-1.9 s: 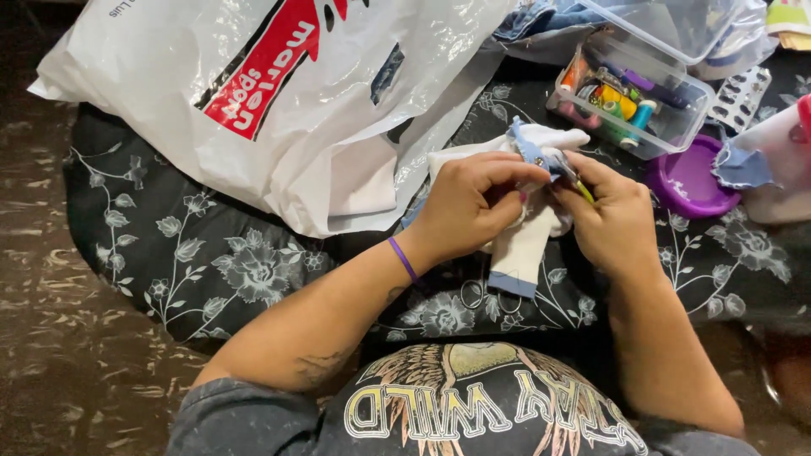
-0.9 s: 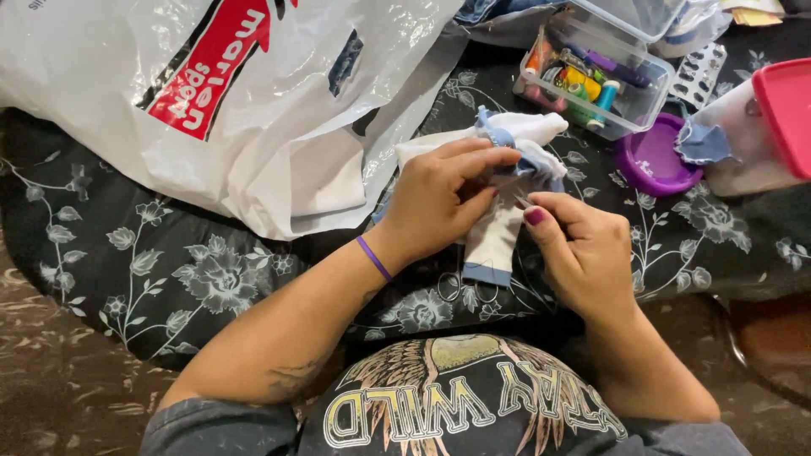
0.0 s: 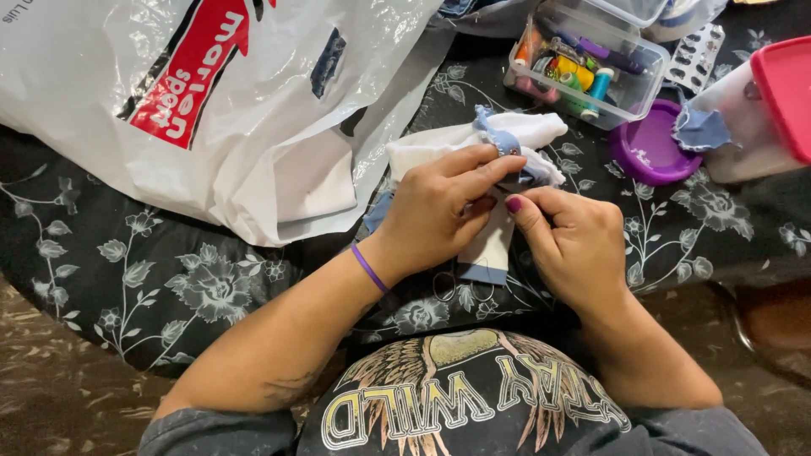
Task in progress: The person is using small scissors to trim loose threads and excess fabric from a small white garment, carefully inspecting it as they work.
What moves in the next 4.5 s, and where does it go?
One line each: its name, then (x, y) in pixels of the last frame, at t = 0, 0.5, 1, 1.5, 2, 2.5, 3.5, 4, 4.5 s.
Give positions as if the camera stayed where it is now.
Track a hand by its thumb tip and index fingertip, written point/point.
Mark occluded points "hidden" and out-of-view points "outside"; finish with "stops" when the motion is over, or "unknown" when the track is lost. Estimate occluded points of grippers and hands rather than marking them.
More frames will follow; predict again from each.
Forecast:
small yellow-green thread snips: hidden hidden hidden hidden hidden hidden hidden (563, 200) (564, 149)
left hand: (494, 199)/(524, 156) (493, 199)/(526, 154) (495, 205)/(533, 153) (495, 207)/(531, 149) (495, 206)/(535, 149) (494, 216)/(540, 152) (492, 224)/(542, 154) (495, 231)/(539, 146) (492, 225)/(526, 186)
right hand: (517, 195)/(511, 209) (522, 200)/(518, 210) (523, 199)/(518, 213) (528, 200)/(520, 213) (526, 202)/(520, 212) (520, 202)/(516, 213) (527, 200)/(522, 215) (516, 193)/(536, 170) (533, 155)/(536, 163)

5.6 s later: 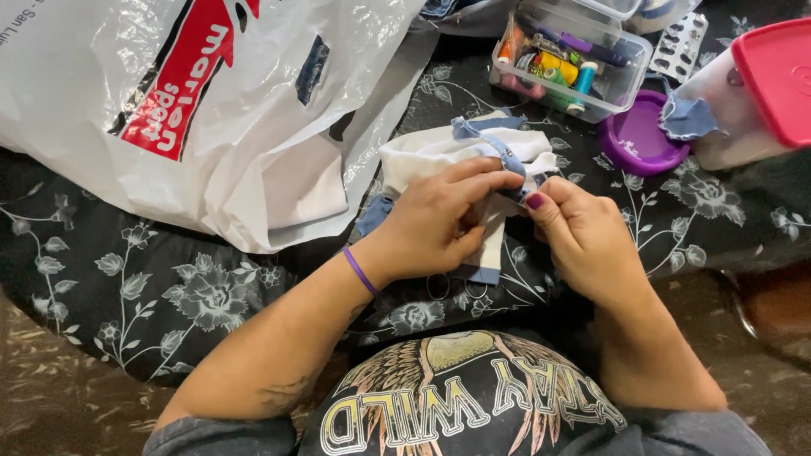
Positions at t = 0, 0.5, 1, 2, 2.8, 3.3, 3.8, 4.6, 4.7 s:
small yellow-green thread snips: (523, 205) (527, 211) (524, 205) hidden hidden (602, 158) (561, 132) (583, 79) (583, 82)
left hand: (478, 229)/(520, 172) (479, 235)/(517, 167) (478, 237)/(522, 172) (472, 239)/(523, 169) (472, 241)/(524, 166) (480, 238)/(527, 171) (486, 224)/(513, 188) (494, 186)/(485, 197) (495, 186)/(486, 198)
right hand: (533, 192)/(533, 223) (538, 198)/(541, 230) (534, 190)/(536, 222) (531, 187)/(537, 217) (534, 190)/(538, 218) (564, 166)/(585, 176) (508, 169)/(556, 157) (505, 118)/(561, 105) (504, 116)/(560, 103)

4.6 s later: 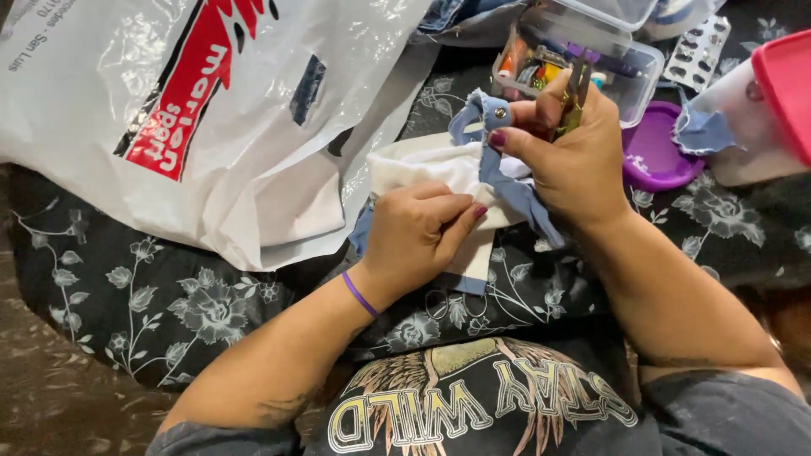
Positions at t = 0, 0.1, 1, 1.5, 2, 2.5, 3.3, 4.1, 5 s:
small white garment with blue denim trim: (466, 185) (468, 186) (459, 186) (454, 192) (443, 194) (436, 187) (430, 185) (438, 181) (439, 181)
small yellow-green thread snips: (574, 98) (574, 100) (548, 99) (510, 212) (491, 188) (475, 186) (476, 186) (476, 189) (478, 194)
left hand: (481, 208)/(475, 217) (483, 207)/(475, 218) (476, 213)/(501, 194) (463, 184)/(462, 167) (449, 181)/(453, 149) (451, 189)/(461, 151) (458, 195)/(464, 151) (464, 201)/(470, 150) (464, 210)/(480, 156)
right hand: (495, 137)/(551, 125) (495, 134)/(550, 123) (478, 154)/(532, 135) (470, 233)/(497, 201) (489, 201)/(500, 180) (486, 174)/(507, 221) (485, 177)/(500, 214) (487, 182)/(506, 207) (483, 187)/(507, 216)

